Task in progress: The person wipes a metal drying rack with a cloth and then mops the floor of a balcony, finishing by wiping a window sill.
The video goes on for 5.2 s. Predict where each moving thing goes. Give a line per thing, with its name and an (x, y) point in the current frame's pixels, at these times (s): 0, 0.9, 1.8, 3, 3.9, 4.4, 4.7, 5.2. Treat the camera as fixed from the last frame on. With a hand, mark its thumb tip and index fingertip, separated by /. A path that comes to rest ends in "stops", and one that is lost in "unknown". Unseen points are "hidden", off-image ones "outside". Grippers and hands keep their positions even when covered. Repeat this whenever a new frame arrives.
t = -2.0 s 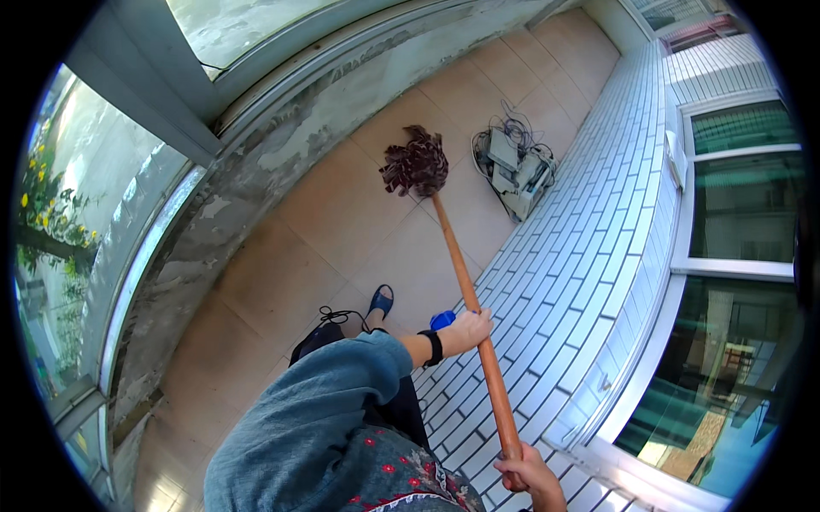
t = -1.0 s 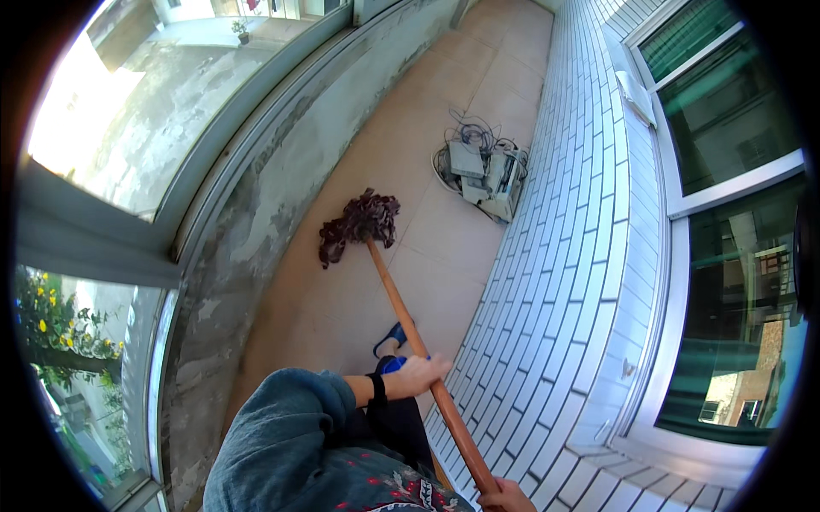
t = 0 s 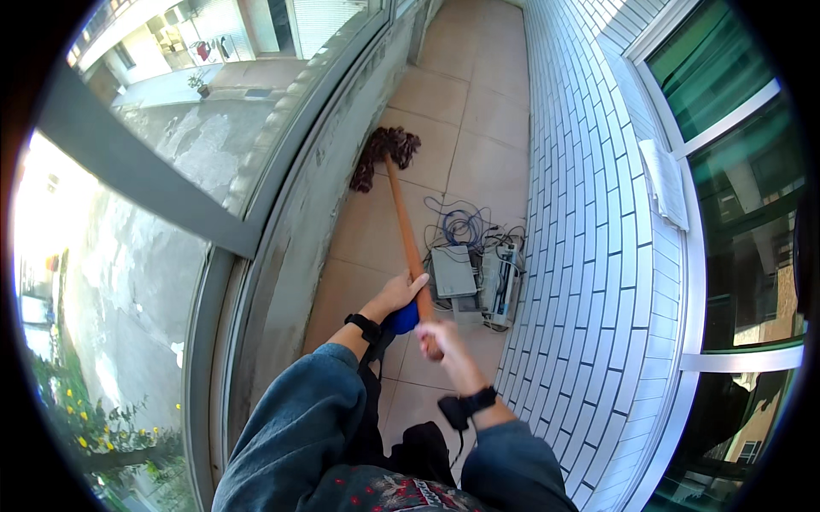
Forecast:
wooden-handled rag mop: (406, 232) (450, 356) (452, 262) (459, 453) (446, 278) (494, 221) (539, 242) (552, 221)
blue cloth: (402, 317) (451, 445) (432, 302) outside (423, 344) (463, 294) (500, 326) (517, 298)
left hand: (423, 280)/(412, 284) (482, 421)/(457, 411) (462, 288)/(447, 293) (493, 509)/(479, 507) (459, 316)/(449, 323) (492, 269)/(480, 276) (533, 306)/(516, 309) (549, 292)/(535, 299)
right hand: (418, 328)/(421, 332) outside (467, 391)/(468, 389) outside (448, 410)/(450, 403) (521, 333)/(514, 331) (555, 361)/(545, 362) (588, 296)/(584, 303)

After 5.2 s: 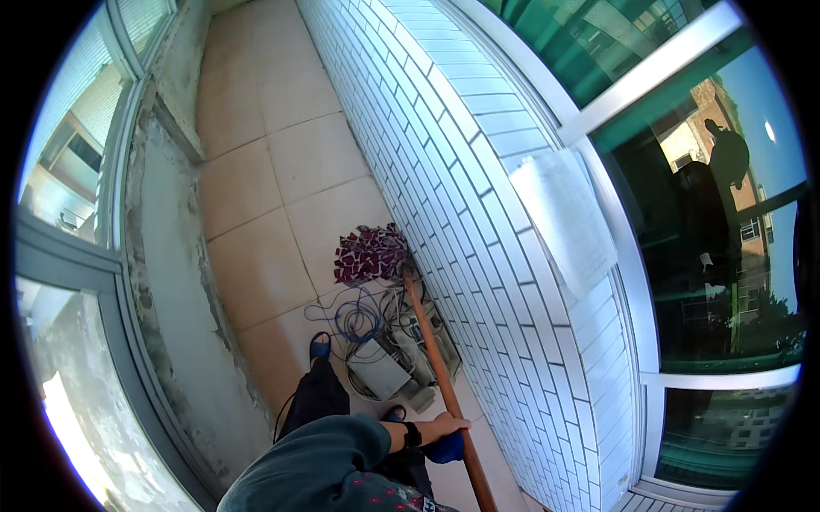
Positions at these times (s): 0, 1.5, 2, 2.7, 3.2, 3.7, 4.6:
wooden-handled rag mop: (437, 361) (372, 366) (292, 252) (286, 347) (340, 385) (295, 287) (246, 117)
blue cloth: (446, 447) (401, 431) (293, 289) (307, 392) (383, 427) (299, 325) (270, 168)
left hand: (472, 424)/(463, 427) (426, 443)/(424, 443) (322, 279)/(321, 277) (340, 378)/(337, 370) (403, 404)/(396, 395) (328, 312)/(324, 294) (275, 136)/(274, 151)
right hand: outside outside (377, 359)/(379, 341) (432, 461)/(433, 444) (511, 490)/(519, 469) (398, 407)/(408, 387) (276, 163)/(287, 162)

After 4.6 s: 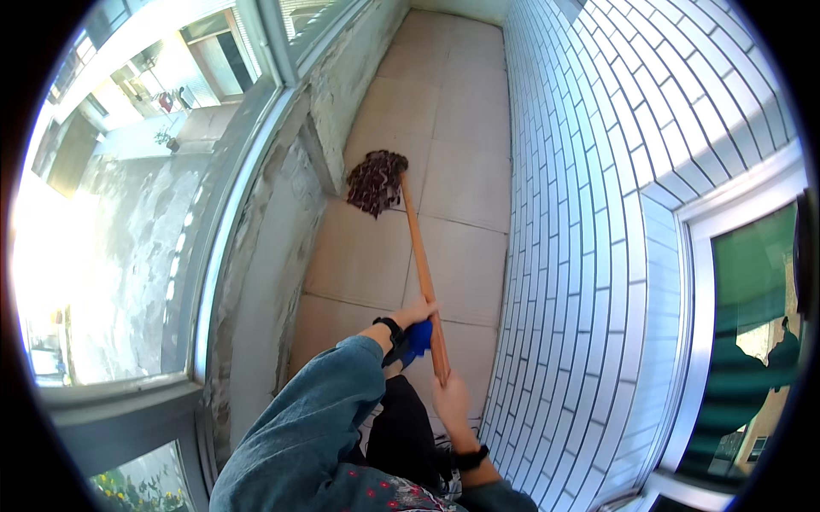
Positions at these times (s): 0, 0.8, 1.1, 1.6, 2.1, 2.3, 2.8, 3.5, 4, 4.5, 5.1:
wooden-handled rag mop: (420, 256) (439, 296) (492, 337) (496, 244) (483, 123) (480, 149) (463, 283) (461, 400) (506, 271) (522, 175) (510, 424)
blue cloth: (418, 339) (439, 382) (487, 422) (481, 306) (436, 192) (445, 206) (439, 363) (419, 491) (489, 322) (481, 168) (470, 427)
left hand: (443, 308)/(431, 313) (467, 355)/(451, 359) (513, 400)/(507, 406) (504, 284)/(499, 294) (455, 166)/(454, 182) (465, 172)/(460, 196) (464, 351)/(450, 354) (449, 491)/(442, 493) (511, 317)/(503, 323) (501, 193)/(515, 188) (464, 465)/(472, 462)
right hand: (432, 376)/(444, 374) (499, 479)/(507, 466) outside (520, 401)/(525, 396) (487, 191)/(491, 188) (496, 246)/(504, 239) (478, 493)/(493, 483) outside (479, 450)/(490, 451) (513, 252)/(517, 255) outside

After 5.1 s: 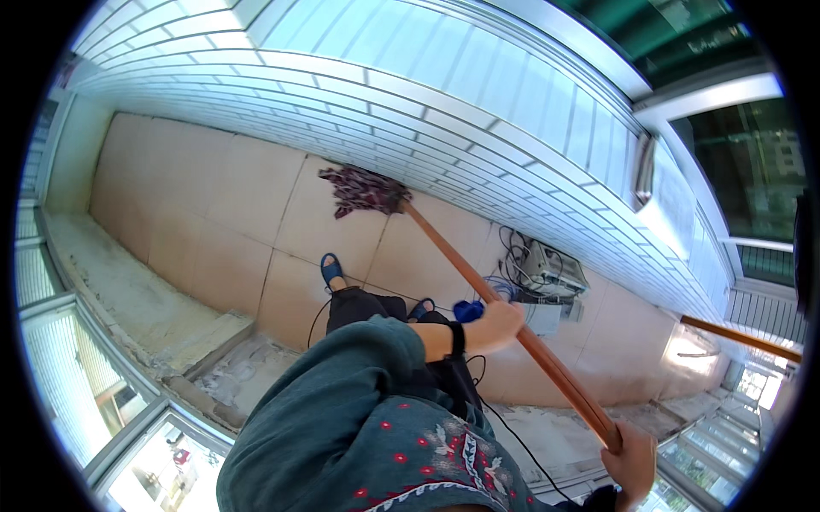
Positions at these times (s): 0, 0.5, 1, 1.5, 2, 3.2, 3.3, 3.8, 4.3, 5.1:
wooden-handled rag mop: (480, 285) (549, 354) (542, 353) (406, 255) (250, 189) (337, 254) (314, 242) (167, 220) (207, 208) (191, 130)
blue cloth: (474, 308) (531, 366) (531, 373) (421, 279) (222, 212) (366, 281) (334, 266) (182, 245) (230, 229) (210, 156)
left hand: (509, 328)/(510, 318) (558, 396)/(561, 389) (551, 402)/(550, 399) (464, 303)/(462, 298) (250, 192)/(252, 186) (404, 285)/(403, 284) (368, 261)/(368, 260) (195, 222)/(195, 222) (242, 205)/(244, 206) (229, 134)/(224, 123)
right hand: (606, 447)/(614, 430) outside/(600, 498) outside/(598, 500) (583, 433)/(594, 413) (297, 233)/(300, 222) (524, 350)/(549, 334) (486, 315)/(512, 296) (212, 222)/(225, 211) (237, 197)/(263, 184) (189, 113)/(210, 109)

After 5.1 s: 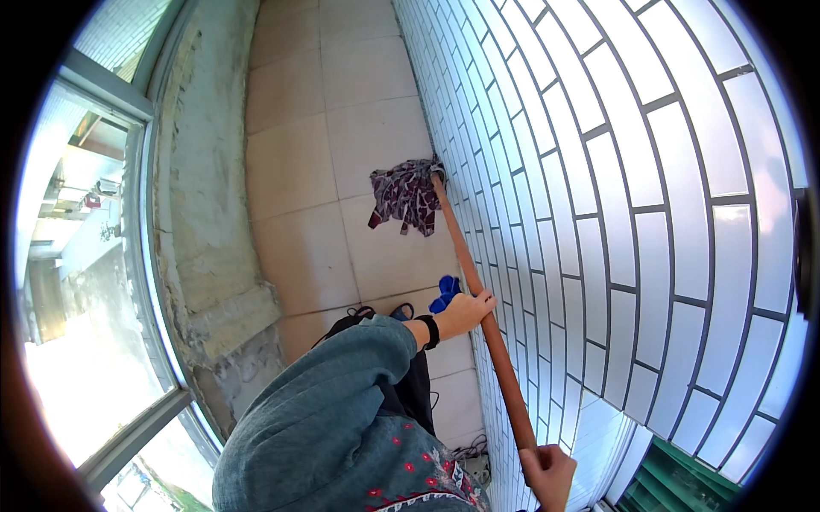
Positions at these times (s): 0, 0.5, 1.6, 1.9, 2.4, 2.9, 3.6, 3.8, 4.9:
wooden-handled rag mop: (477, 288) (456, 256) (399, 96) (416, 173) (417, 246) (387, 378) (341, 341) (381, 352) (337, 77)
blue cloth: (446, 294) (431, 296) (391, 153) (409, 237) (414, 277) (403, 394) (330, 352) (390, 411) (316, 210)
left hand: (480, 313)/(491, 304) (467, 303)/(474, 298) (419, 148)/(426, 134) (446, 224)/(450, 216) (459, 270)/(460, 264) (445, 404)/(446, 401) (372, 373)/(371, 371) (411, 392)/(413, 371) (325, 172)/(326, 182)
right hand: (533, 451)/(537, 457) (504, 444)/(498, 441) (445, 218)/(452, 217) (510, 332)/(514, 324) (589, 402)/(591, 385) outside (460, 496)/(457, 488) outside/(480, 507) (359, 148)/(365, 150)

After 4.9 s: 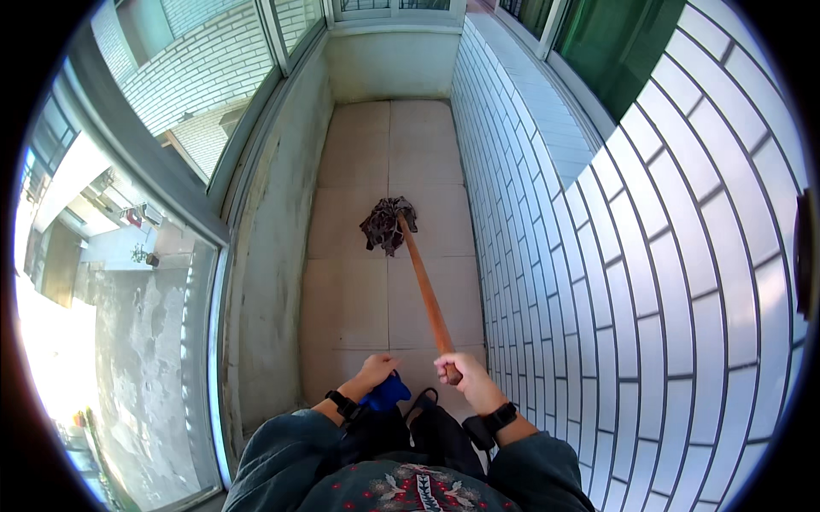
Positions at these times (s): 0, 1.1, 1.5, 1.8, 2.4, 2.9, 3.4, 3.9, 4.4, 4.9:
wooden-handled rag mop: (424, 284) (432, 191) (474, 274) (495, 285) (477, 220) (456, 140) (467, 174) (475, 185) (475, 162) (472, 172)
blue cloth: (386, 392) (411, 226) (453, 364) (467, 370) (456, 260) (405, 191) (563, 148) (553, 116) (613, 168) (559, 96)
left hand: (398, 361)/(396, 367) (438, 239)/(439, 237) (482, 354)/(485, 352) (500, 371)/(510, 360) (478, 257)/(484, 248) (423, 179)/(422, 182) (560, 157)/(572, 151) (547, 129)/(552, 116) (605, 176)/(615, 175) (562, 106)/(568, 103)
right hand: (437, 360)/(441, 362) (480, 268)/(464, 270) (530, 399)/(525, 406) (521, 439)/(532, 440) (485, 319)/(502, 318) (458, 188)/(463, 188) (483, 272)/(488, 273) (493, 269)/(499, 270) (508, 260)/(512, 262) (506, 253)/(508, 258)

